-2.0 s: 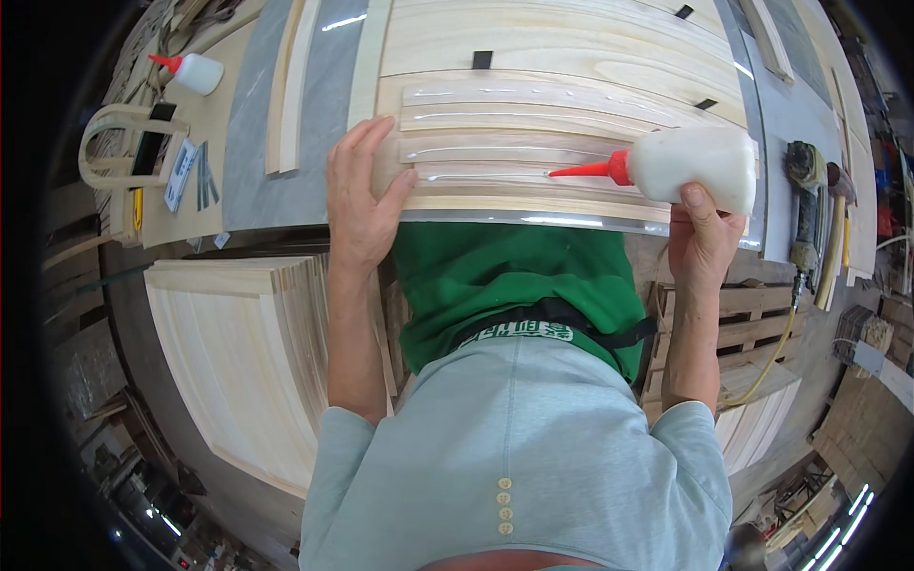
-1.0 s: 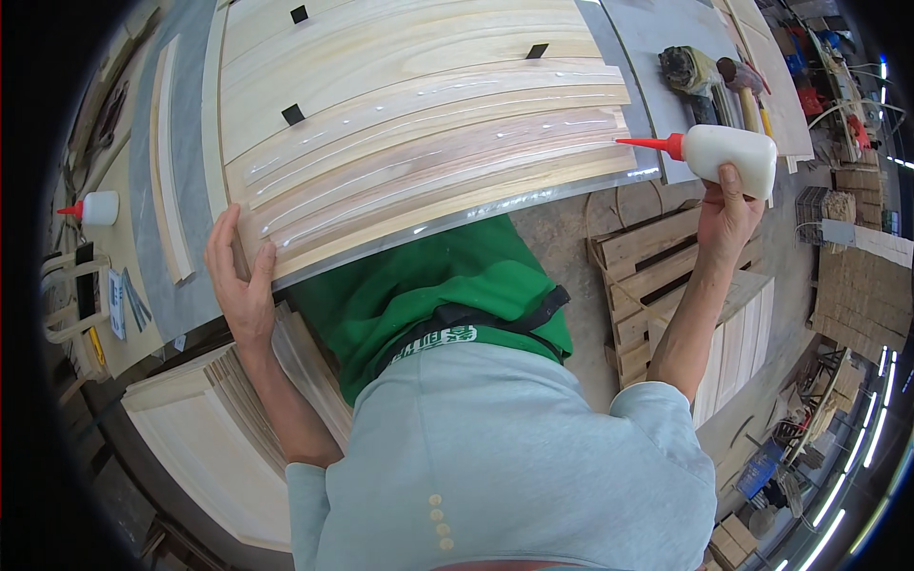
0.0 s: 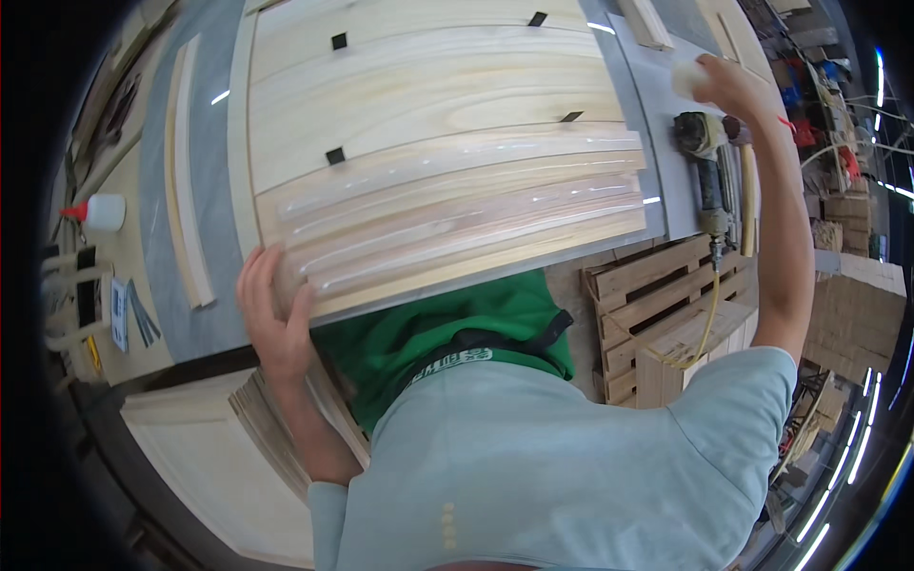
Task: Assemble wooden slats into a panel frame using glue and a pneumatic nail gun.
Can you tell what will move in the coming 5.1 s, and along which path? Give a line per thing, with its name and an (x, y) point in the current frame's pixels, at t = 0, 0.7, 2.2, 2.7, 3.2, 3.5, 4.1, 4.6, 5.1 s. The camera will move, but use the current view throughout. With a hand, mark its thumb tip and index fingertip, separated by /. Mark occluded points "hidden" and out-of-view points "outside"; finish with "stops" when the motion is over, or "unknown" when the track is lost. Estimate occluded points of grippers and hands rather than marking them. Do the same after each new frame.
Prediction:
olive pneumatic nail gun: (706, 160) (706, 160) (706, 160) (706, 160) (706, 160) (706, 160) (706, 160) (709, 151) (726, 142)
long pale wooden slat: (464, 148) (464, 148) (310, 146) (280, 158) (279, 158) (279, 141) (279, 194) (258, 176) (282, 189)
left hand: (302, 293)/(276, 250) (289, 258)/(264, 219) (239, 347)/(228, 347) (314, 338)/(314, 336) (307, 326)/(308, 328) (280, 244)/(269, 236) (273, 73)/(267, 53) (265, 62)/(262, 44) (276, 65)/(270, 46)
right hand: (700, 99)/(698, 71) (674, 121)/(672, 108) outside (291, 8)/(295, 2) (286, 16)/(293, 6) (289, 14)/(293, 4) (289, 37)/(289, 30) (697, 183)/(718, 171) (713, 155)/(720, 151)

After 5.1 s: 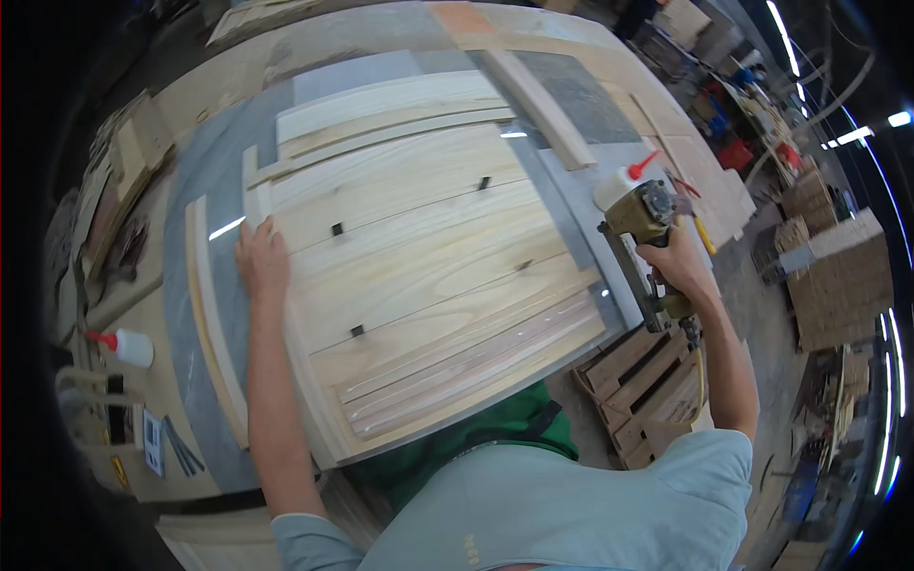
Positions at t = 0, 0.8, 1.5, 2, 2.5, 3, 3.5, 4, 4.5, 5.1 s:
olive pneumatic nail gun: (648, 237) (271, 149) (381, 211) (456, 356) (427, 393) (418, 400) (419, 403) (409, 357) (281, 177) (289, 186)
long pale wooden slat: (297, 350) (346, 327) (325, 321) (302, 313) (305, 302) (316, 287) (325, 272) (311, 294) stops
left hand: (274, 237)/(265, 218) (289, 232)/(279, 216) (289, 262)/(283, 240) (327, 451)/(332, 422) (327, 441)/(337, 412) (338, 431)/(348, 402) (357, 422)/(361, 394) (338, 441)/(337, 411) (342, 447)/(339, 416) (343, 447)/(339, 417)
right hand: (643, 248)/(649, 240) (276, 154)/(293, 147) (414, 213)/(427, 201) (483, 368)/(490, 347) (468, 412)/(458, 382) (460, 419)/(449, 390) (454, 422)/(445, 397) (445, 375)/(447, 355) (272, 175)/(293, 174) (278, 194)/(297, 188)

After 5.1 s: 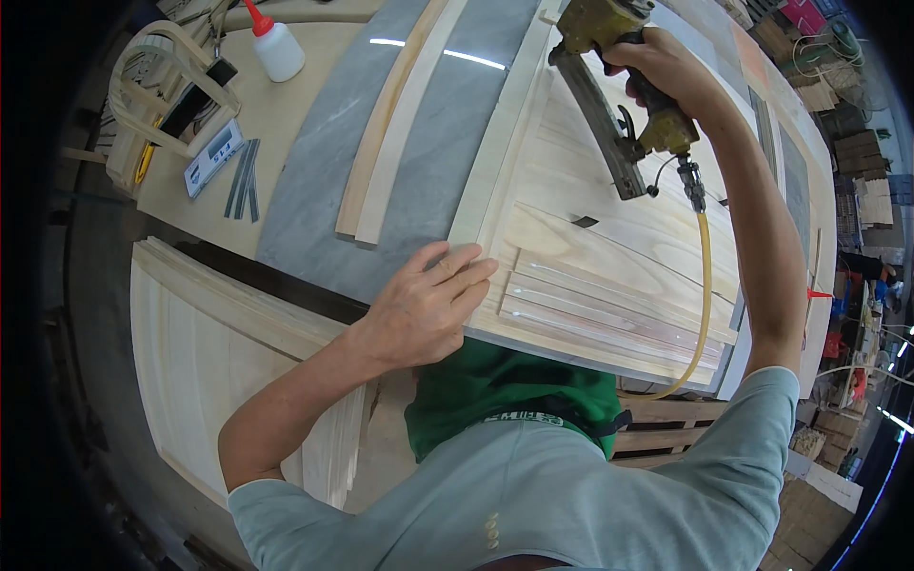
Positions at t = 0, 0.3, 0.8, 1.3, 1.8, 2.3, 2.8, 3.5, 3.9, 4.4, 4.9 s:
olive pneumatic nail gun: (617, 60) (617, 83) (599, 122) (589, 184) (555, 262) (777, 338) (766, 349) stops
short pinkish wooden slat: (611, 338) (611, 338) (611, 338) (611, 338) (611, 338) (611, 338) (611, 338) (613, 341) (611, 340) (638, 327) (694, 124)
left hand: (450, 313)/(480, 283) (449, 311)/(481, 283) (447, 311)/(479, 283) (450, 308)/(479, 284) (443, 304)/(448, 292) (423, 319)/(424, 303) (427, 334)/(434, 314) (491, 352)/(485, 310) (511, 363)/(511, 330) (506, 319)/(508, 313) (559, 41)/(553, 31)
right hand: (600, 54)/(608, 66) (609, 82)/(616, 92) (594, 137)/(606, 137) (590, 210)/(599, 194) (565, 281)/(572, 251) (771, 351)/(771, 339) (748, 368)/(767, 353) (709, 380)/(714, 369) (719, 377)/(724, 365) (749, 364)/(748, 355) (781, 225)/(776, 219)

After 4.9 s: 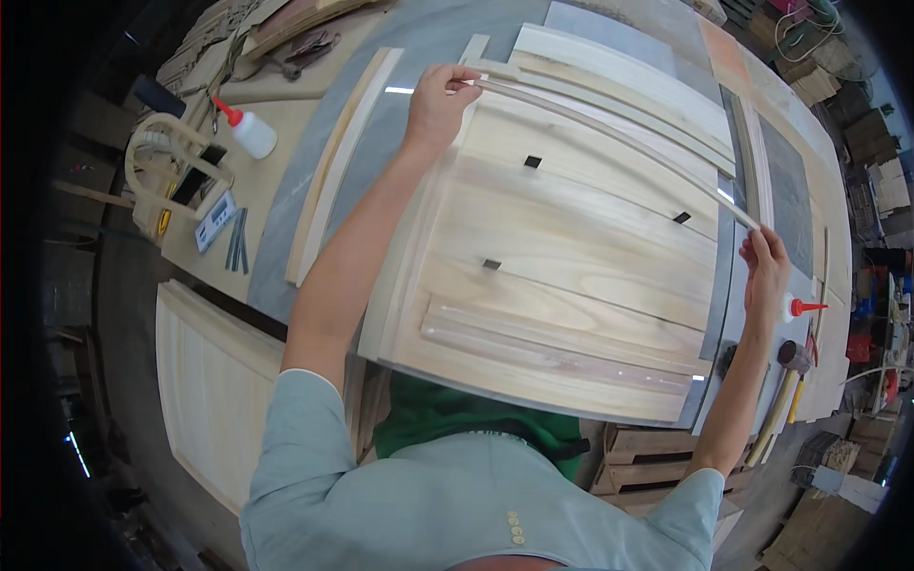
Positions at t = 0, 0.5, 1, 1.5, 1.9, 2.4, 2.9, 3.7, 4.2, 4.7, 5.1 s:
olive pneumatic nail gun: (728, 361) (728, 361) (728, 361) (728, 361) (728, 361) (728, 361) (772, 379) (741, 171) (688, 123) (548, 69) (617, 91)
short pinkish wooden slat: (628, 138) (619, 121) (610, 122) (609, 121) (624, 132) (635, 129) (634, 127) (633, 124) (581, 106) (552, 90) (557, 103)
left hand: (475, 87)/(471, 78) (491, 86)/(491, 77) (492, 88)/(488, 85) (489, 85)/(482, 84) (614, 157)/(607, 124) (617, 159)/(607, 118) unknown
right hand: (759, 230)/(755, 224) (725, 177)/(722, 186) (711, 177)/(708, 185) (702, 168)/(703, 168) (696, 168)/(699, 167) (750, 383)/(765, 370) (755, 386)/(757, 389) (732, 162)/(736, 177) (678, 121)/(683, 130) (531, 64)/(544, 74) (602, 87)/(611, 99)

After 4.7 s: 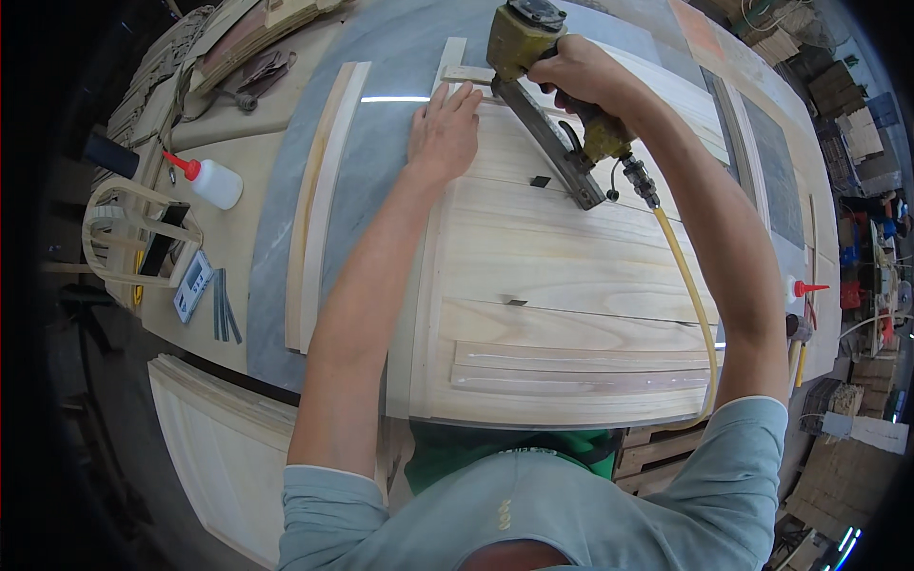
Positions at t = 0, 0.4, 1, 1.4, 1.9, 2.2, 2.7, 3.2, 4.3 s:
olive pneumatic nail gun: (543, 79) (621, 99) (744, 153) (795, 332) (764, 344) (756, 353) stops
short pinkish wooden slat: (571, 114) (573, 135) stops
short pinkish wooden slat: (583, 383) (583, 383) (583, 383) (583, 383) (583, 383) (583, 383) (590, 369) (585, 381) (567, 400)
left hand: (472, 118)/(475, 95) (468, 119)/(474, 96) (461, 117)/(461, 98) (476, 155)/(464, 127) (393, 247)/(385, 209) (412, 369)/(407, 336) (446, 396)/(445, 368) (440, 398)/(439, 392) (424, 409)/(430, 389)
right hand: (526, 75)/(538, 84) (603, 94)/(611, 106) (738, 140)/(735, 156) (790, 335)/(796, 317) (749, 361)/(769, 346) (743, 364)/(763, 350) (707, 377)/(713, 364) (723, 380)/(723, 368) (711, 375)/(706, 384)

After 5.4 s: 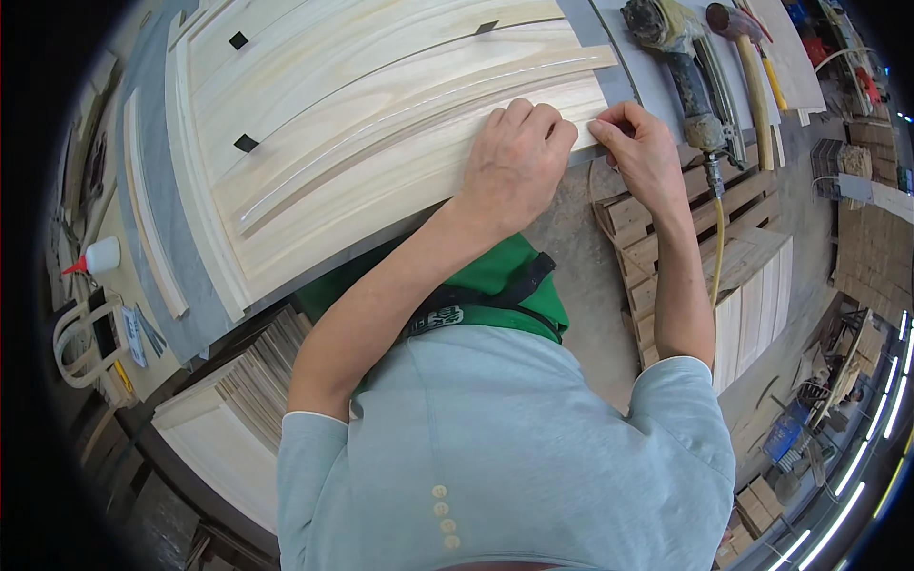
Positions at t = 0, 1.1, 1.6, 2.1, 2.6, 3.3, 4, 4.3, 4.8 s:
olive pneumatic nail gun: (674, 54) (734, 65) (692, 157) (688, 162) (711, 171) (334, 213) (261, 263) (369, 220) (472, 206)
short pinkish wooden slat: (421, 204) (427, 197) (420, 199) (418, 197) (419, 196) (352, 207) (372, 206) stops
left hand: (556, 161)/(565, 139) (560, 158)/(559, 154) (558, 155)/(559, 149) (558, 158)/(560, 148) (557, 153)/(558, 143) (268, 292)/(255, 269) (269, 282)/(262, 272) (263, 280)/(249, 271) (257, 294)/(246, 279)
right hand: (595, 125)/(600, 129) (719, 73)/(732, 67) (687, 193)/(695, 195) (680, 197)/(689, 204) (705, 208)/(708, 209) (390, 248)/(403, 217) (311, 287)/(312, 253) (423, 260)/(432, 233) (502, 248)/(509, 219)

